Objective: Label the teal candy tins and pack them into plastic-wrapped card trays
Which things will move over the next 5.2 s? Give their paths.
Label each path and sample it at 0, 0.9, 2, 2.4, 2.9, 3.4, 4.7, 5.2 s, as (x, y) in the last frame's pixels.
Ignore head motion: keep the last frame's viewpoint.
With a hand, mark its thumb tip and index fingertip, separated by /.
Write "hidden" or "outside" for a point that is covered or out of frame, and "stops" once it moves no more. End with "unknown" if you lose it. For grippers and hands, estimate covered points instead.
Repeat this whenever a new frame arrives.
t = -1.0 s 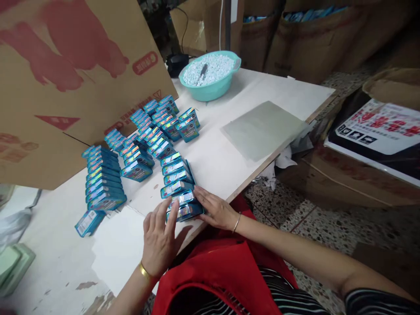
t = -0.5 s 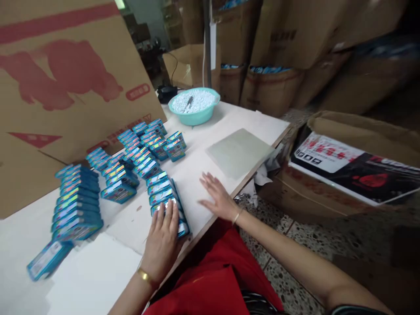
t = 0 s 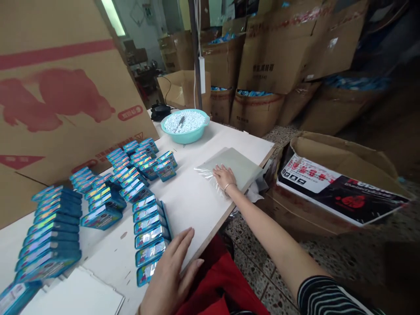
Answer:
card tray of teal candy tins: (151, 238) (151, 238) (151, 238) (151, 238) (159, 239) (125, 292) outside outside
clear plastic sleeve: (226, 171) (210, 195) (209, 209) (192, 236) (175, 237) (90, 304) outside outside
clear plastic sleeve: hidden (212, 182) (216, 183) (215, 194) stops
left hand: (197, 262)/(196, 233) (194, 208)/(193, 216) (206, 213)/(202, 216) (197, 234)/(192, 229) (133, 235)/(150, 236) (96, 302)/(112, 280) outside outside
right hand: (214, 175)/(211, 172) (204, 200)/(206, 205) (200, 213)/(200, 196) (222, 214)/(205, 192) (174, 239)/(164, 235) (143, 276)/(125, 272) outside outside

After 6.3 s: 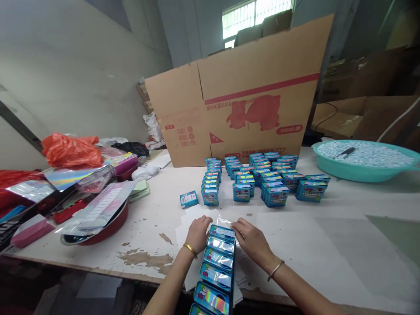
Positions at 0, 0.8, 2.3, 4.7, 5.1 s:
card tray of teal candy tins: (217, 273) (217, 276) (217, 273) (219, 292) (221, 288)
clear plastic sleeve: (223, 215) (225, 212) (233, 211) (219, 220) (221, 237)
left hand: (210, 232)/(213, 225) (210, 222)/(209, 228) (208, 229)/(204, 231) (210, 258)/(210, 261) (206, 259)/(204, 271)
right hand: (234, 226)/(231, 231) (238, 226)/(236, 230) (237, 244)/(243, 237) (241, 267)/(240, 270) (241, 269)/(241, 273)

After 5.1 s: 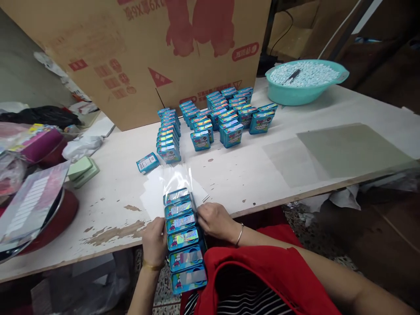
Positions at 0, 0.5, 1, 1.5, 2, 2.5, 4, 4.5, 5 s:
card tray of teal candy tins: (184, 239) (181, 251) (157, 214) (172, 219) (158, 208) (156, 200) (168, 192) (138, 248) outside
clear plastic sleeve: (178, 198) (174, 233) (156, 213) (171, 216) (156, 207) (154, 200) (167, 191) (137, 247) outside
left hand: (166, 223)/(166, 233) (171, 281)/(175, 290) (172, 236)/(174, 254) (197, 242)/(198, 248) (188, 221)/(190, 232) (190, 208)/(194, 219) (142, 207)/(142, 205) unknown
right hand: (200, 216)/(201, 218) (210, 242)/(214, 244) (190, 198)/(195, 202) (210, 217)/(197, 194) (187, 202)/(193, 202) (188, 196)/(182, 172) (187, 178)/(195, 183) unknown

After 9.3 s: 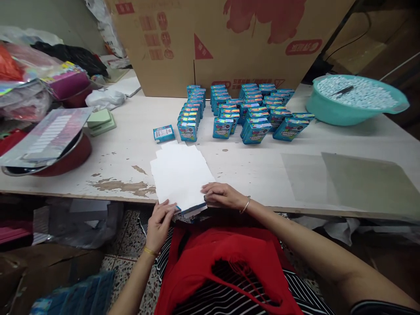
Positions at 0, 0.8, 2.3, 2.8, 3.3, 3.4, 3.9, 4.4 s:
white and teal folding card tray: (183, 179) (193, 179) (185, 177) (188, 169) (191, 160) (208, 177) (213, 179) (214, 181)
left hand: (173, 211)/(177, 210) (196, 204)/(194, 209) (203, 196)/(203, 196) unknown
right hand: (209, 196)/(205, 199) (219, 199)/(210, 197) (201, 200)/(202, 201) unknown

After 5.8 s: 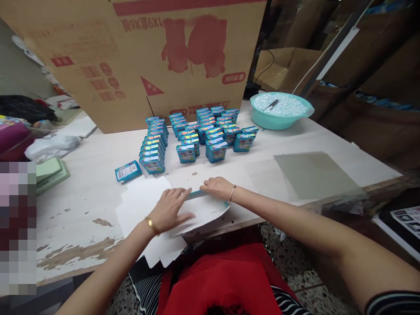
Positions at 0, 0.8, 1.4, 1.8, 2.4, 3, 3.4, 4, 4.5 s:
white and teal folding card tray: (196, 210) (195, 206) (197, 202) (196, 202) (204, 200) (219, 203) (221, 204) (219, 199) (219, 192)
left hand: (191, 214)/(192, 196) (189, 221)/(194, 215) (190, 217)/(189, 218) (191, 216)/(183, 215) (195, 199)/(206, 193) (207, 222)/(207, 226) (224, 229)/(223, 231) (224, 221)/(227, 218) (223, 209)/(219, 195)
right hand: (209, 188)/(203, 190) (213, 210)/(209, 210) (211, 211)/(210, 207) (210, 214)/(213, 211) (218, 217)/(208, 201) (230, 238)/(228, 226) (231, 227)/(229, 222) (239, 229)/(230, 222) (230, 222)/(226, 210)

